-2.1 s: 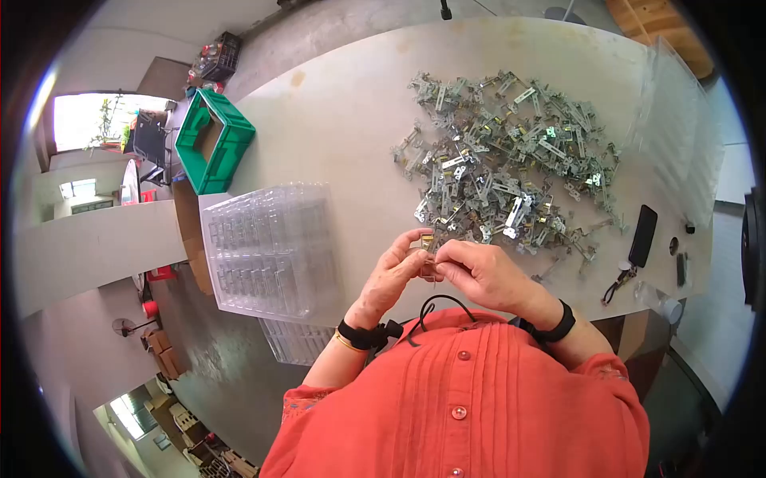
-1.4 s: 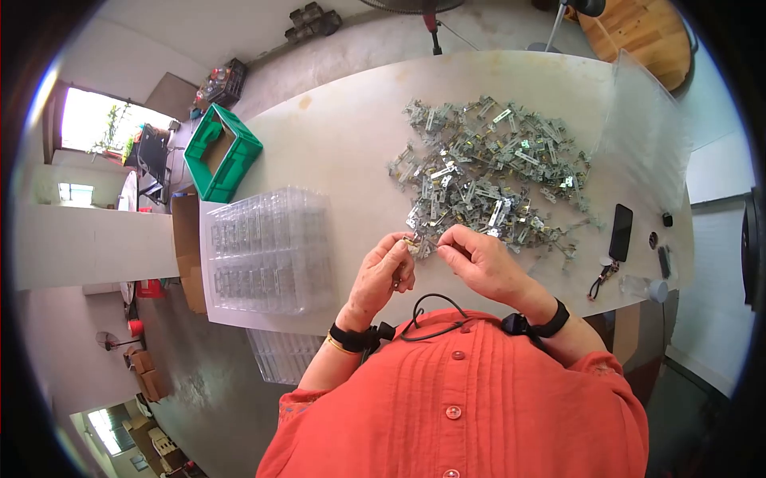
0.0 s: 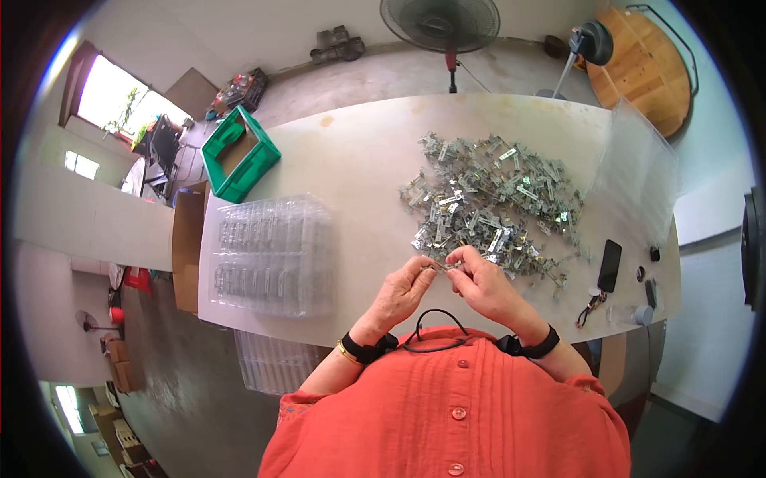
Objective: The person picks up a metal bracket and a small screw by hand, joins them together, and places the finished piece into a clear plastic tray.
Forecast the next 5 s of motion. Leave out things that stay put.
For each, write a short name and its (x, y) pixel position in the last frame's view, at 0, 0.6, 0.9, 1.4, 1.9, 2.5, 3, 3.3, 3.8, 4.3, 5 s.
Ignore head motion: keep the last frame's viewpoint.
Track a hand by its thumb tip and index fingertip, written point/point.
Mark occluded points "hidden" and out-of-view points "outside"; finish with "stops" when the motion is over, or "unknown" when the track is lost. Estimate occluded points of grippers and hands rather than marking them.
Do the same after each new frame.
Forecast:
silver metal bracket: (436, 268) (438, 281) (431, 272) (418, 272) (425, 272) (436, 277) (442, 280) (435, 275) (443, 272) (434, 266) (436, 273)
small screw: (445, 266) (442, 277) (448, 259) (436, 268) (440, 270) (443, 265) (445, 261) (443, 270) (455, 252) (446, 263) (451, 271)
left hand: (432, 271)/(434, 264) (440, 285)/(432, 284) (426, 275)/(429, 277) (409, 264)/(421, 270) (418, 269)/(426, 270) (432, 286)/(428, 270) (441, 294)/(433, 254) (442, 291)/(432, 250) (435, 286)/(443, 287) (432, 280)/(430, 272) (429, 284)/(426, 275)
right hand: (453, 270)/(453, 263) (447, 277)/(452, 272) (455, 259)/(454, 260) (445, 272)/(443, 270) (449, 272)/(447, 274) (454, 274)/(439, 272) (451, 266)/(446, 265) (449, 271)/(445, 272) (463, 253)/(460, 250) (456, 271)/(454, 266) (458, 280)/(458, 279)

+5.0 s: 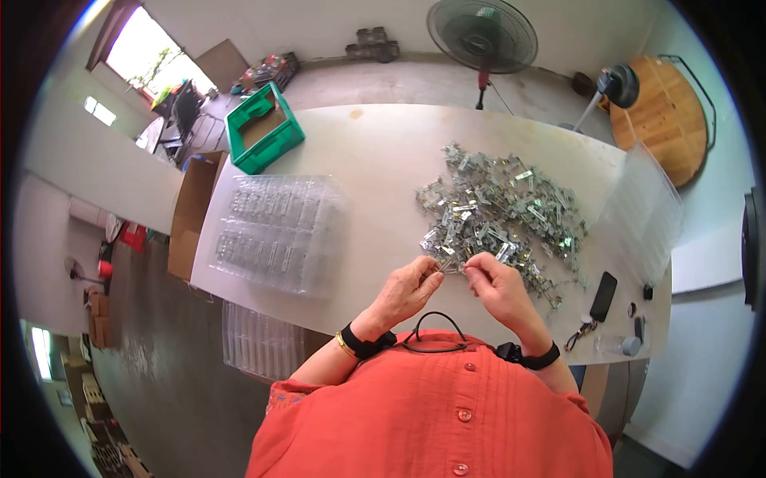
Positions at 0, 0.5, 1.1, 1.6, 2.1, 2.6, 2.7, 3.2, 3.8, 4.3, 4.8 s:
silver metal bracket: (448, 268) (448, 286) (398, 249) (281, 195) (293, 193) (300, 194) (299, 193) (301, 205) stops
silver metal bracket: hidden hidden hidden hidden hidden hidden hidden (430, 243) (430, 243) (435, 241) (437, 257)
small screw: (463, 266) (459, 273) (438, 255) (423, 270) (410, 273) (407, 273) (408, 273) (432, 275) (481, 266) (494, 259) (483, 251)
left hand: (440, 276)/(437, 268) (443, 298)/(445, 293) (391, 268)/(388, 262) (284, 205)/(282, 210) (300, 202)/(296, 204) (305, 203)/(299, 206) (303, 203)/(297, 207) (381, 244)/(376, 243) (428, 251)/(424, 252) (435, 248)/(434, 246) (427, 261)/(425, 260)
right hand: (468, 276)/(468, 276) (468, 272)/(464, 274) (443, 257)/(442, 252) (428, 272)/(427, 271) (416, 277)/(415, 277) (412, 278)/(410, 278) (413, 277)/(411, 277) (438, 281)/(435, 280) (488, 270)/(483, 270) (501, 263)/(497, 264) (488, 255)/(484, 257)

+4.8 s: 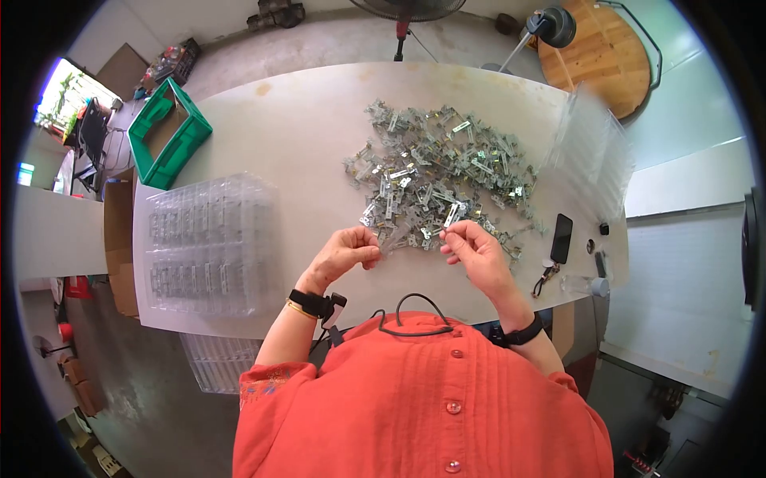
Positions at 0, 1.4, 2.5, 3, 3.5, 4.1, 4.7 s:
silver metal bracket: (388, 241) (351, 258) (355, 256) (348, 265) (317, 262) (335, 264) (350, 269)
small screw: (442, 232) (352, 235) (363, 251) (351, 265) (342, 261) (351, 261) (357, 266)
left hand: (378, 250)/(375, 248) (337, 262)/(346, 263) (340, 259)/(350, 264) (341, 274)/(340, 272) (303, 265)/(318, 272) (315, 267)/(328, 275) (334, 275)/(344, 283)
right hand: (449, 236)/(443, 237) (358, 237)/(357, 234) (366, 261)/(366, 250) (354, 268)/(358, 263) (349, 264)/(350, 265) (358, 265)/(359, 262) (367, 269)/(357, 263)

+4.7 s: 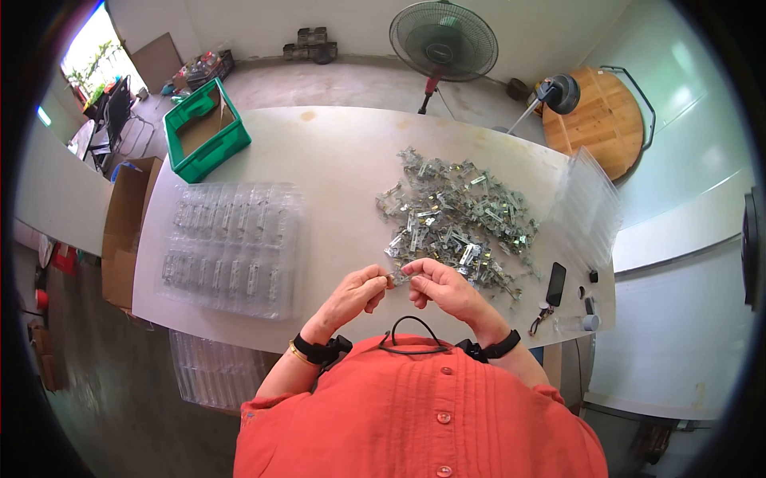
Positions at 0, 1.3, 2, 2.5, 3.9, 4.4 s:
small screw: (405, 275) (407, 280) (415, 267) (407, 264) (409, 258) (402, 268)
left hand: (386, 279)/(391, 288) (391, 279)/(398, 294) (389, 268)/(405, 258) (390, 269)/(398, 277) (396, 290)/(396, 289) (380, 273)/(389, 283)
right hand: (414, 277)/(403, 273) (419, 289)/(418, 284) (428, 263)/(423, 265) (420, 267)/(410, 265) (412, 265)/(412, 261) (411, 272)/(405, 270)

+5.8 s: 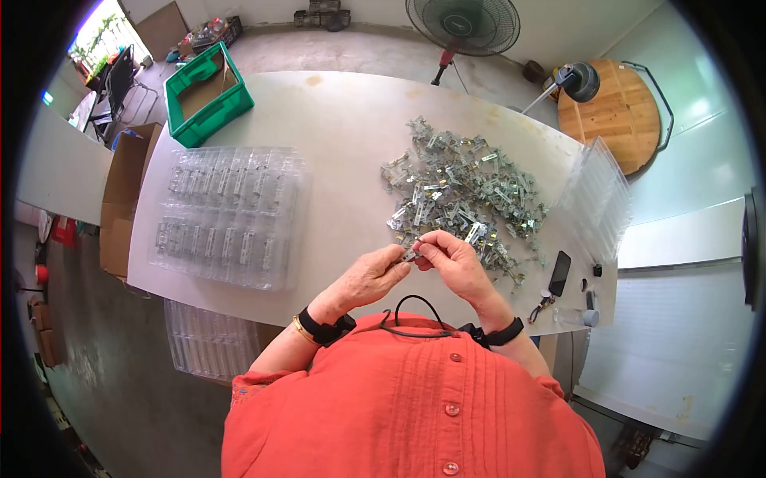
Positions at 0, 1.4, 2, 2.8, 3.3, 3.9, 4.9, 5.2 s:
silver metal bracket: (409, 253) (409, 251) (410, 254) (319, 218) (247, 242) (248, 241) (246, 247) (246, 247)
small screw: (419, 243) (419, 247) (421, 235) (411, 235) (407, 249) (405, 254) (458, 235) (476, 237)
left hand: (408, 266)/(400, 267) (402, 261)/(397, 247) (399, 262)/(407, 260) (315, 240)/(307, 236) (263, 254)/(255, 256) (268, 253)/(258, 253) (362, 235)/(356, 236) (398, 214)/(393, 216)
right hand: (423, 245)/(415, 246) (424, 251)/(423, 246) (431, 237)/(423, 235) (420, 237)/(414, 235) (415, 250)/(409, 247) (414, 254)/(408, 253) (467, 237)/(461, 237) (485, 239)/(479, 238)

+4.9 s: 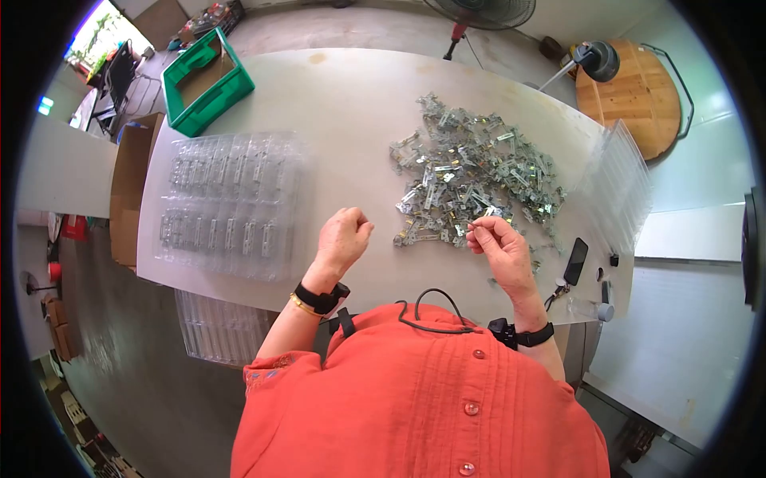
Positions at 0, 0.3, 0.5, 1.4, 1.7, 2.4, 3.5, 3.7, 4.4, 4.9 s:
silver metal bracket: (399, 155) (399, 155) (399, 155) (409, 142) (398, 156) (422, 226) (394, 255) (397, 262) (384, 228) (389, 236)
small screw: (469, 226) (489, 228) (493, 226) (488, 218) (481, 222) (442, 223) (401, 251) (404, 245) (402, 240) (410, 246)
left hand: (367, 223)/(360, 224) (406, 198)/(401, 201) (398, 177)/(396, 178) (409, 159)/(402, 156) (400, 165)/(394, 168) (413, 218)/(423, 228) (385, 262)/(377, 264) (388, 268)/(377, 270) (369, 232)/(378, 238) (376, 238)/(376, 238)
right hand: (478, 229)/(472, 228) (498, 230)/(492, 229) (502, 230)/(495, 228) (495, 221)/(489, 220) (491, 225)/(484, 224) (453, 231)/(447, 229) (406, 251)/(406, 253) (409, 243)/(411, 243) (412, 247)/(406, 245) (416, 250)/(414, 250)

